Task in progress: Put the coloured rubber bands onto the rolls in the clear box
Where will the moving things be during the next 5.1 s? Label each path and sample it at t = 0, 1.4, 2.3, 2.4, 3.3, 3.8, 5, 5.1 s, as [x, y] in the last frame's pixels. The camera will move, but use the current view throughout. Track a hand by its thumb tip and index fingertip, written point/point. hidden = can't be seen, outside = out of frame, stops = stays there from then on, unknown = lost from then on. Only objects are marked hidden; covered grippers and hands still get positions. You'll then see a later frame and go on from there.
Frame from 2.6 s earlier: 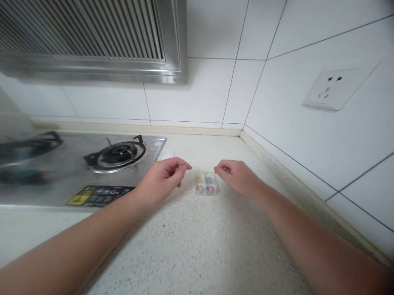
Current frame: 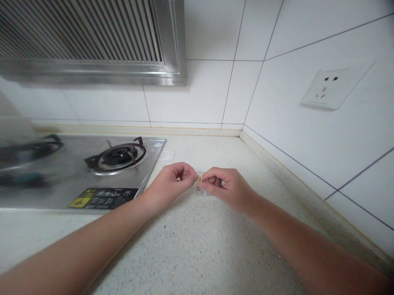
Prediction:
pale yellow rubber band: [200, 178] [216, 167] [217, 165] [217, 167] [215, 162] [207, 171] [201, 177] [200, 177]
left hand: [198, 176]/[194, 180] [197, 182]/[196, 198] [197, 185]/[196, 202] [198, 186]/[197, 205] stops
right hand: [201, 185]/[201, 186] [213, 167]/[211, 170] [216, 169]/[217, 170] [216, 171]/[215, 172] [215, 167]/[216, 171] [217, 181]/[210, 174] [205, 177]/[205, 178] [207, 174]/[206, 177]

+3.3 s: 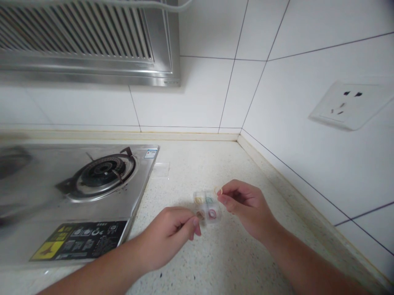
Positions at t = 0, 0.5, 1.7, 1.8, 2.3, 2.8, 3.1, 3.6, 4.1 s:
pale yellow rubber band: [219, 192] [211, 207] [200, 201] [199, 201] [199, 201] [199, 201] hidden hidden hidden
left hand: [199, 219]/[199, 239] [199, 220]/[199, 240] [199, 220]/[198, 239] [198, 220]/[198, 239] [200, 222]/[198, 239] [193, 202]/[192, 214] [197, 207]/[199, 208] [191, 197]/[192, 193] [158, 175]/[160, 161]
right hand: [218, 197]/[220, 199] [221, 214]/[214, 211] [205, 198]/[204, 198] [207, 195]/[205, 197] [215, 185]/[213, 191] [213, 188]/[209, 187] stops

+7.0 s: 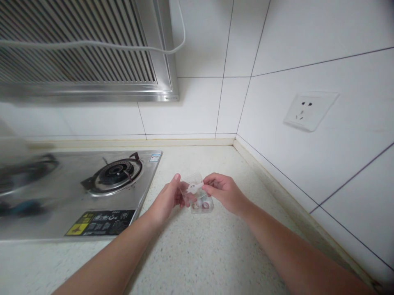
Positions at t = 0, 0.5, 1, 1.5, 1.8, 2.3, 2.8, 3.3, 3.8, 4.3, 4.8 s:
clear plastic lid: [193, 185] [199, 180] [197, 182] [200, 176] [205, 169] [207, 168] [207, 167] [207, 165] [201, 180] [199, 185] [200, 189]
left hand: [181, 175]/[193, 193] [191, 182]/[190, 182] [189, 184]/[187, 181] [195, 199]/[191, 178] [198, 216]/[195, 182] [195, 212]/[197, 181] [196, 210]/[194, 183] [197, 205]/[193, 187] [197, 206]/[192, 171] [195, 200]/[192, 175] [196, 203]/[194, 182]
right hand: [204, 187]/[203, 185] [208, 180]/[209, 180] [208, 184]/[208, 181] [213, 178]/[213, 175] [214, 175]/[216, 173] [216, 174]/[218, 171] [215, 174]/[217, 172] [213, 175]/[215, 173] [210, 179]/[210, 177] [206, 185]/[205, 180] [207, 200]/[202, 183]

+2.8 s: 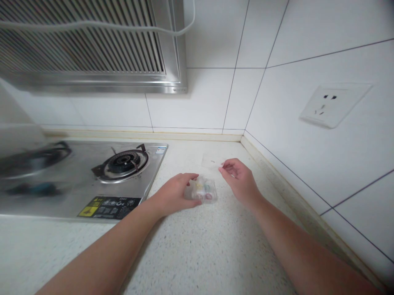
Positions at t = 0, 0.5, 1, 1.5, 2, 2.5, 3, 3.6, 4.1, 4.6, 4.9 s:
clear plastic lid: [212, 161] [213, 160] [206, 174] [204, 178] [204, 182] stops
left hand: [200, 203]/[199, 177] [201, 198]/[198, 181] [201, 199]/[197, 165] [199, 193]/[197, 168] [201, 196]/[199, 176] [200, 200]/[199, 179] [200, 204]/[199, 178] [197, 207]/[199, 179] [197, 197]/[199, 180] stops
right hand: [220, 168]/[223, 167] [218, 169]/[221, 168] [215, 173]/[215, 172] [211, 180]/[210, 174] [211, 194]/[207, 177] [212, 200]/[208, 183] [213, 201]/[208, 183] [213, 201]/[208, 183] [211, 193]/[208, 184] [211, 189]/[206, 181] [211, 199]/[206, 179]

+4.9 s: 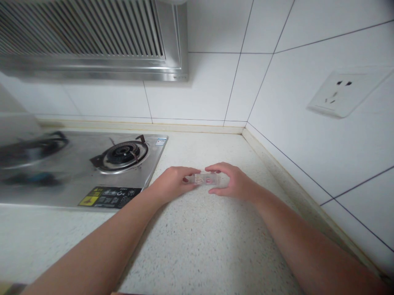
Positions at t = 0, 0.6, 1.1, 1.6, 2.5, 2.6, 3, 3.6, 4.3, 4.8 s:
left hand: [197, 185]/[201, 174] [196, 180]/[200, 168] [197, 180]/[201, 170] [196, 180]/[203, 172] [200, 177]/[198, 163] [200, 178]/[199, 163] [201, 178]/[199, 162] [200, 174]/[201, 169] stops
right hand: [212, 190]/[207, 170] [214, 179]/[210, 167] [216, 177]/[210, 167] [214, 180]/[212, 166] [210, 191]/[207, 162] [211, 191]/[207, 162] [209, 182]/[208, 162] stops

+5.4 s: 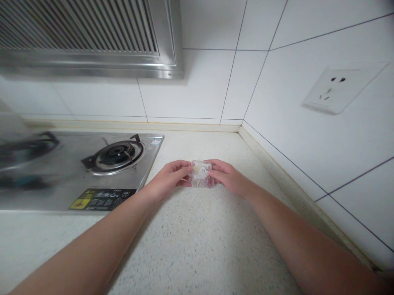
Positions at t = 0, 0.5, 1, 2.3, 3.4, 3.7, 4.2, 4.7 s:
left hand: [194, 169]/[196, 168] [196, 169]/[197, 175] [196, 169]/[196, 167] [197, 173]/[195, 169] [196, 170]/[196, 172] [196, 170]/[199, 174] [196, 170]/[199, 176] [194, 167]/[193, 166]
right hand: [207, 172]/[201, 165] [209, 167]/[204, 164] [211, 165]/[206, 161] [213, 164]/[209, 158] [211, 162]/[208, 161] [213, 164]/[210, 160] [211, 168]/[209, 162] [211, 164]/[208, 161]

